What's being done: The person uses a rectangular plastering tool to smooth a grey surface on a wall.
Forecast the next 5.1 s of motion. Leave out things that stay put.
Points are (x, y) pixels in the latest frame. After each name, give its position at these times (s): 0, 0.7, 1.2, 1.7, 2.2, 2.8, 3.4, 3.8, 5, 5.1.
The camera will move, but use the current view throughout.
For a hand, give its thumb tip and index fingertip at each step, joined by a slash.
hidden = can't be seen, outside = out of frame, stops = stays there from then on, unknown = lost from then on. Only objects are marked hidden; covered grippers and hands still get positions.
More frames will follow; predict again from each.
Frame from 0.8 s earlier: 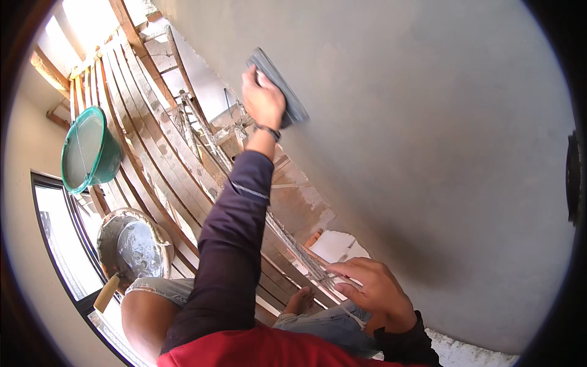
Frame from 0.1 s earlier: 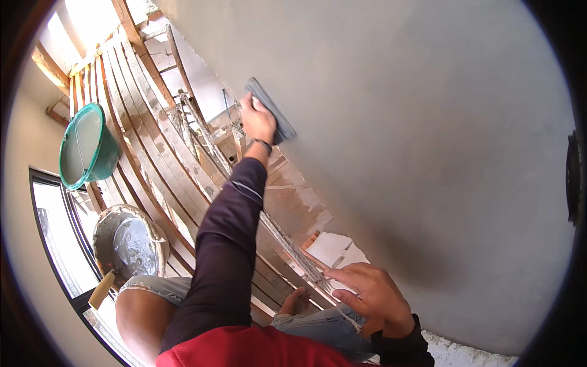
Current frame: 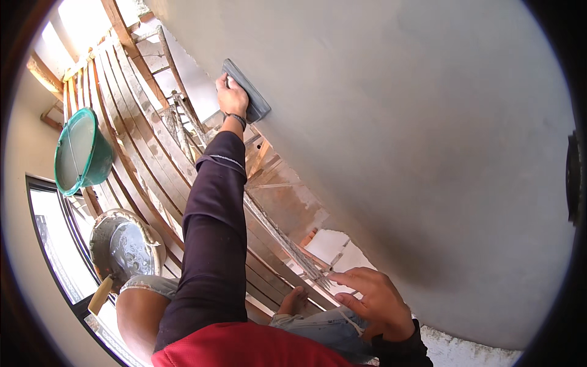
grey rectangular plastering float: (246, 90) (282, 104) (295, 109) (299, 117) (318, 143) (337, 192) (352, 160) (345, 153) (330, 79) (316, 56)
left hand: (231, 79)/(225, 76) (266, 93)/(258, 85) (278, 99)/(268, 87) (283, 106)/(273, 94) (306, 134)/(295, 120) (324, 182)/(314, 171) (343, 153)/(335, 135) (343, 151)/(335, 132) (323, 74)/(323, 54) (305, 46)/(301, 28)
right hand: (336, 296)/(332, 276) (335, 308)/(332, 286) (335, 308)/(332, 285) (332, 309)/(329, 285) (331, 306)/(328, 283) (337, 318)/(334, 296) (341, 317)/(338, 296) (336, 315)/(331, 294) (334, 300)/(329, 281) (336, 300)/(332, 281)

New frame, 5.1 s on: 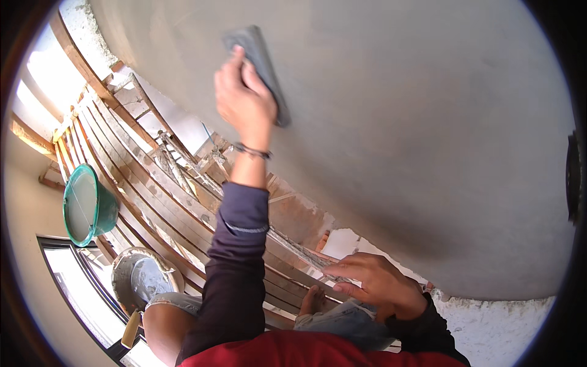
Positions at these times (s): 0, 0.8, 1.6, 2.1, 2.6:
grey rectangular plastering float: (258, 73) (247, 76) (260, 99) (361, 146) (409, 145)
left hand: (245, 67)/(238, 52) (240, 70)/(227, 58) (248, 94)/(238, 80) (367, 152)/(343, 131) (409, 148)/(392, 128)
right hand: (335, 288)/(327, 271) (349, 286)/(342, 269) (339, 281)/(331, 266) (374, 251)/(384, 236) (394, 183)/(423, 164)

